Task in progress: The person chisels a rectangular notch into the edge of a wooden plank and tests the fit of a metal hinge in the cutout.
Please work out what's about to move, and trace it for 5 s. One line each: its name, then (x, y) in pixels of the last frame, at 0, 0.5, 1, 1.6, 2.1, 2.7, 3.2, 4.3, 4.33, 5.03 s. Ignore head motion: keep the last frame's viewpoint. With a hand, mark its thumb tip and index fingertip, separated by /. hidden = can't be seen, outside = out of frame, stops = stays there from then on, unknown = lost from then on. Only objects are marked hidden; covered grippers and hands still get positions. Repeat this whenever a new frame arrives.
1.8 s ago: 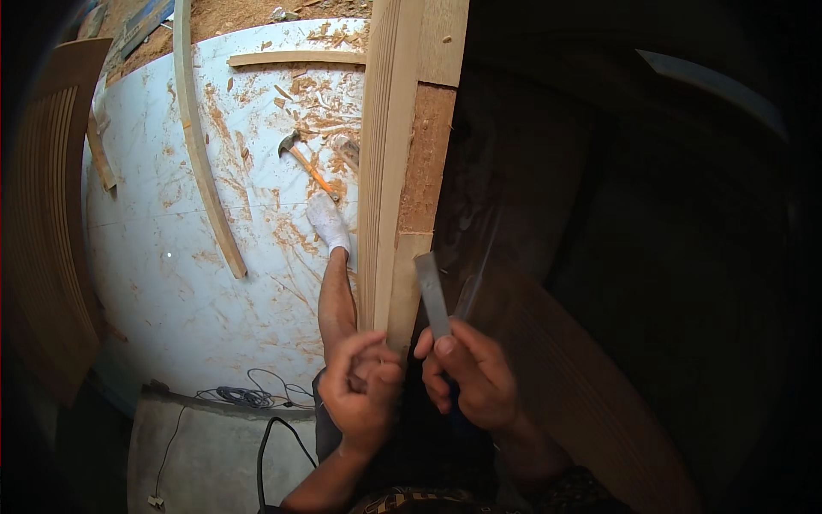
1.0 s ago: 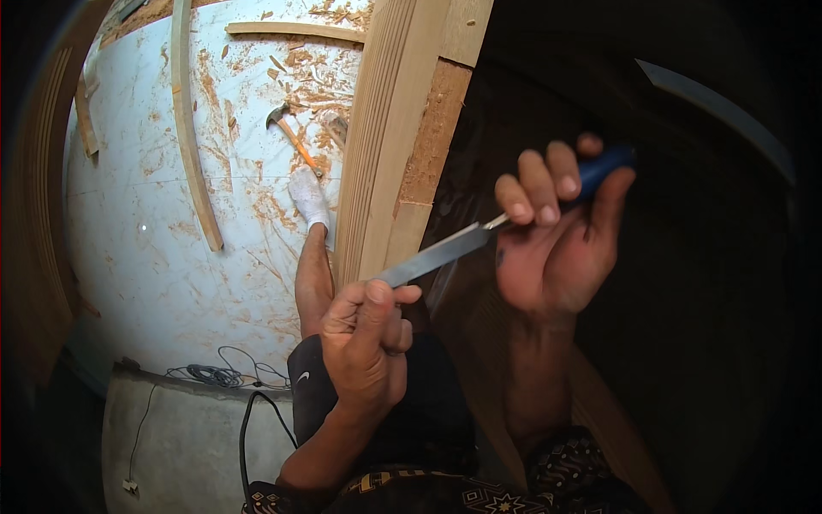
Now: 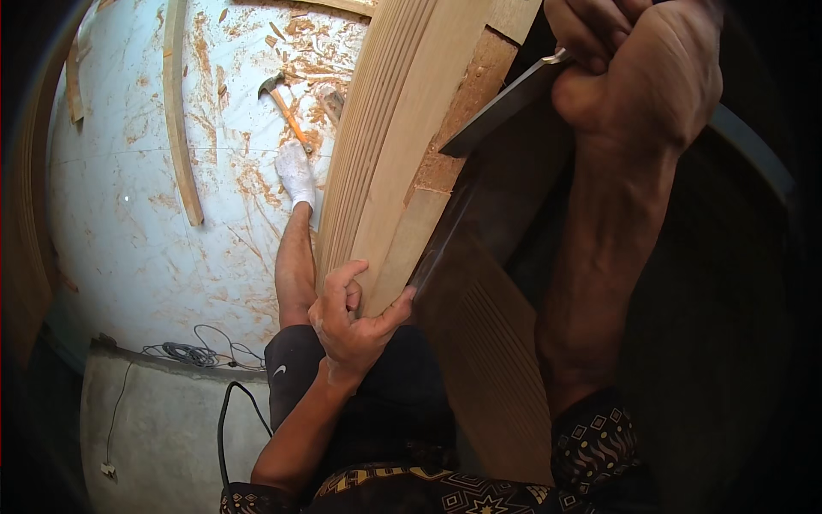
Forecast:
chisel with blue handle: (555, 59) (538, 53) (556, 59) (546, 79) (551, 88) (548, 89) (557, 93) (540, 91) (539, 91) (557, 81)

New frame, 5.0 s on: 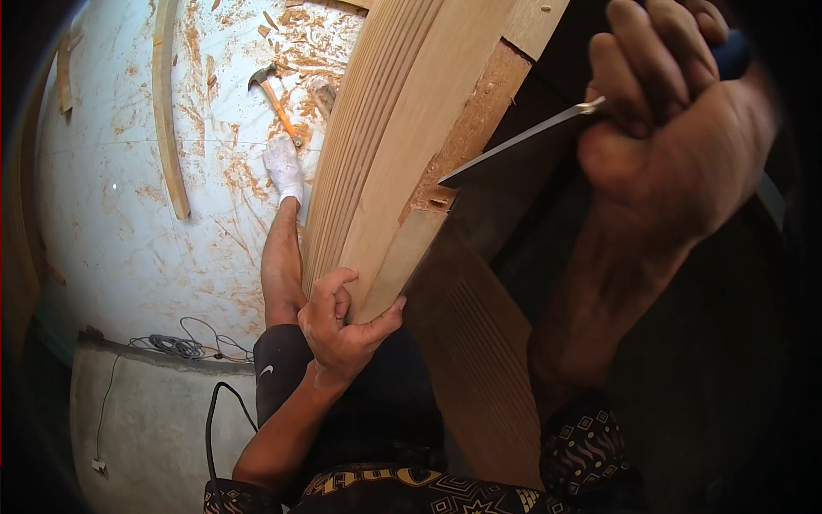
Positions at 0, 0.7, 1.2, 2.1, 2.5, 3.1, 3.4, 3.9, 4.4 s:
chisel with blue handle: (588, 108) (568, 109) (605, 189) (619, 179) (577, 123) hidden hidden hidden hidden
left hand: (399, 297)/(358, 271) (399, 300)/(356, 274) (392, 299)/(348, 267) (407, 282)/(365, 230) (398, 298)/(356, 250) stops

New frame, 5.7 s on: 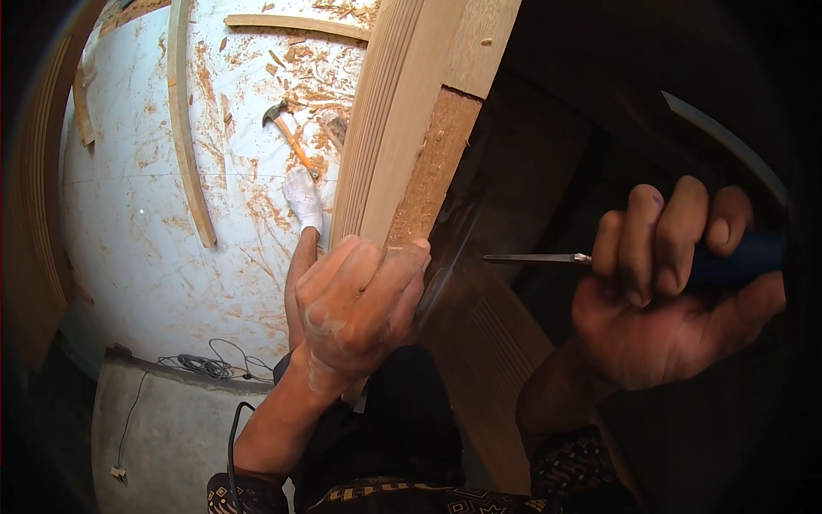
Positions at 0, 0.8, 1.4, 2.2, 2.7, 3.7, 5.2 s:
chisel with blue handle: (597, 260) (486, 232) (508, 228) (504, 352) (482, 354) (512, 226) (503, 183)
left hand: (400, 259)/(403, 253) (416, 247)/(374, 230) (386, 284)/(330, 237) (466, 294)/(377, 233) (462, 287)/(380, 236) (298, 196)/(300, 202) (367, 298)/(349, 263)
right hand: (781, 300)/(718, 239) (464, 219)/(473, 218) (507, 201)/(507, 206) outside/(556, 471) outside/(516, 488) (501, 190)/(506, 190) (498, 167)/(505, 166)

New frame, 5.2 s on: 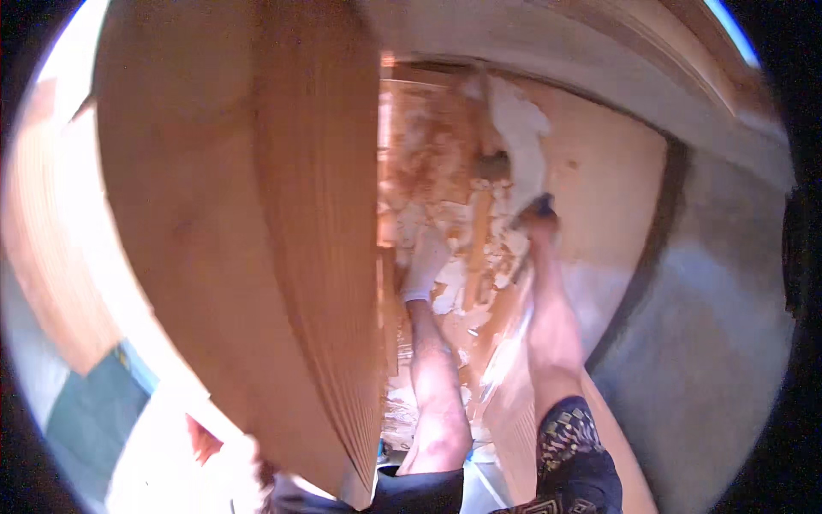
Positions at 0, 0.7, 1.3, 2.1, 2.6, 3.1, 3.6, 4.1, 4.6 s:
chisel with blue handle: (533, 231) (597, 408) (269, 377) (298, 382) (271, 347) (226, 284) (192, 124) (194, 131) (205, 134)
metal butt hinge: hidden (533, 403) (218, 267) (234, 275) (211, 289) (207, 280) (195, 292) (172, 296) (205, 287)
left hand: (246, 425)/(219, 380) (250, 427)/(220, 347) (227, 390)/(201, 309) (154, 249)/(138, 232) (153, 285)/(158, 245) (195, 331)/(190, 257) (205, 335)/(194, 258) (220, 384)/(190, 278) (228, 367)/(183, 311)
right hand: (524, 212)/(533, 210) (561, 441)/(574, 294) (189, 313)/(254, 194) (193, 279)/(265, 200) (176, 278)/(229, 225) (149, 208)/(204, 210) (138, 122)/(196, 163) (125, 133)/(216, 149) (126, 138)/(219, 155)

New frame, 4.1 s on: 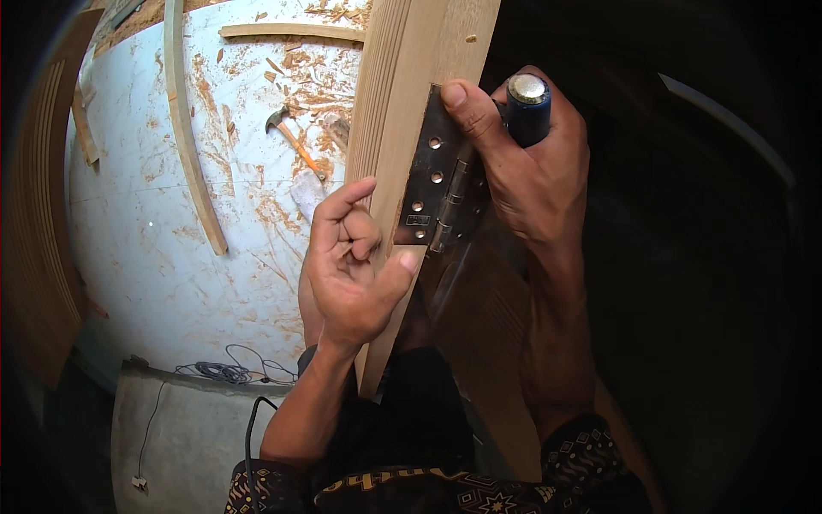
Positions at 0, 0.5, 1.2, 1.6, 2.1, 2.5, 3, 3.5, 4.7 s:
chisel with blue handle: (524, 126) (514, 122) (502, 145) (500, 131) (465, 196) (477, 206) (499, 225) (535, 257) (411, 320)
left hand: (412, 243)/(371, 176) (405, 235)/(370, 199) (403, 244)/(369, 214) (408, 203)/(379, 167) (382, 196)/(359, 159) (388, 143)/(347, 105) (181, 156)/(219, 170) (292, 363)/(292, 359) (389, 333)/(399, 322)
right hand: (445, 86)/(485, 117) (439, 88)/(474, 116) (434, 111)/(462, 124) (434, 99)/(462, 118) (472, 172)/(479, 169) (418, 179)/(422, 165) (436, 171)/(443, 164) (588, 293)/(567, 273) (432, 384)/(421, 332)

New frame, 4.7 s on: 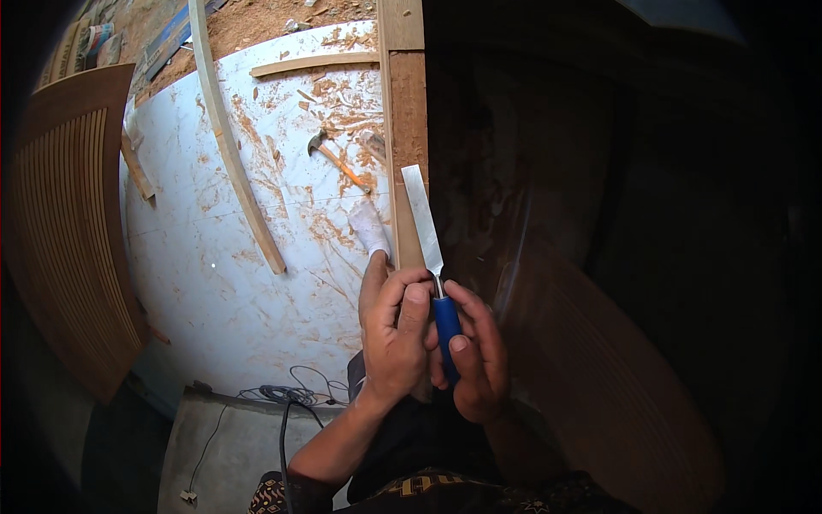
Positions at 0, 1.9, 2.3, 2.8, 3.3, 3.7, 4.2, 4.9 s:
chisel with blue handle: (435, 275) (426, 283) (429, 262) (424, 265) (426, 282) (423, 281) (425, 283) (424, 252)
left hand: (413, 285)/(428, 284) (417, 284)/(429, 316) (420, 278)/(429, 314) (415, 273)/(425, 306) (414, 284)/(430, 317) (412, 284)/(425, 318) (415, 274)/(426, 303) (415, 269)/(421, 309)
right hand: (460, 338)/(448, 289) (437, 333)/(433, 289) (437, 324)/(435, 278) (435, 328)/(432, 281) (432, 338)/(430, 291) (432, 334)/(430, 286) (431, 326)/(430, 278) (433, 319)/(432, 272)

